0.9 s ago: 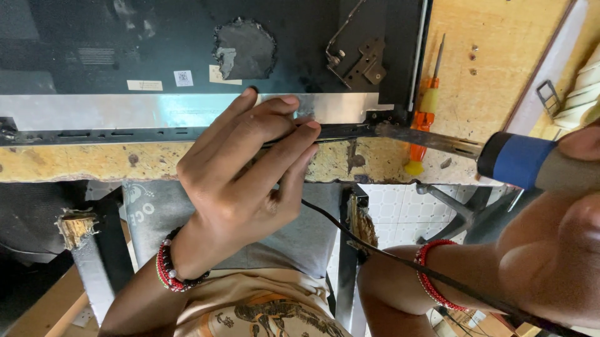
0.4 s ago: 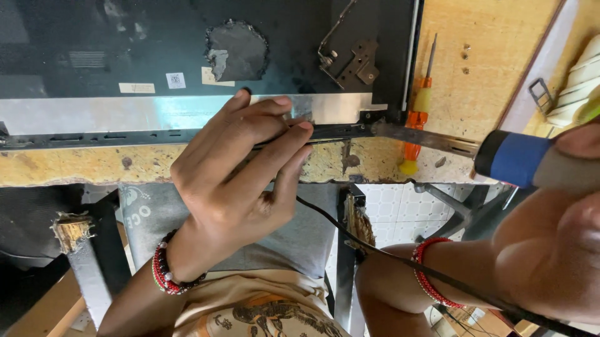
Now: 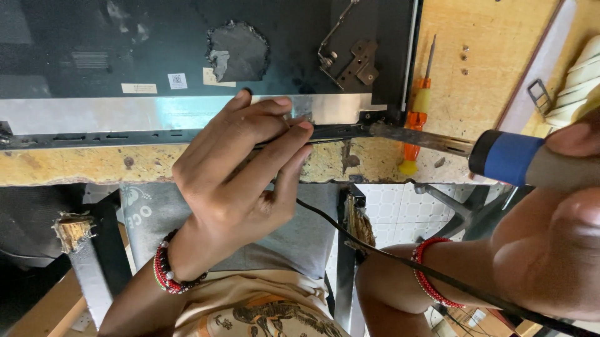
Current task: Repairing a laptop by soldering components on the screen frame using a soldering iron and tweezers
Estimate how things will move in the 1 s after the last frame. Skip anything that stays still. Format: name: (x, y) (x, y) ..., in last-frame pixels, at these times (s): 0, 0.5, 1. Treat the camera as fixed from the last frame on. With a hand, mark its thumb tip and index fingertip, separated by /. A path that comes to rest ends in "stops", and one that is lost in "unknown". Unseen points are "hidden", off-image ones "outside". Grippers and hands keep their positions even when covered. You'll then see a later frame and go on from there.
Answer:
blue-handled soldering iron: (496, 154) (498, 155) outside
black tweezers: (313, 140) (313, 148) (67, 25)
left hand: (306, 134)/(309, 131) (307, 145)/(312, 140) (61, 29)/(47, 7)

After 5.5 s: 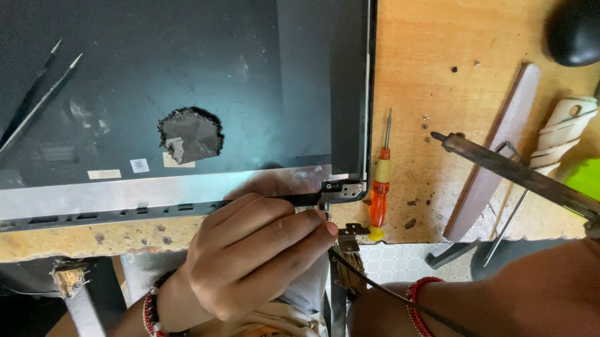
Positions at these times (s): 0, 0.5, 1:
metal laptop hinge: (337, 220) (272, 167) (239, 194)
left hand: (338, 231)/(328, 231) (280, 192)/(279, 188) (21, 165)/outside

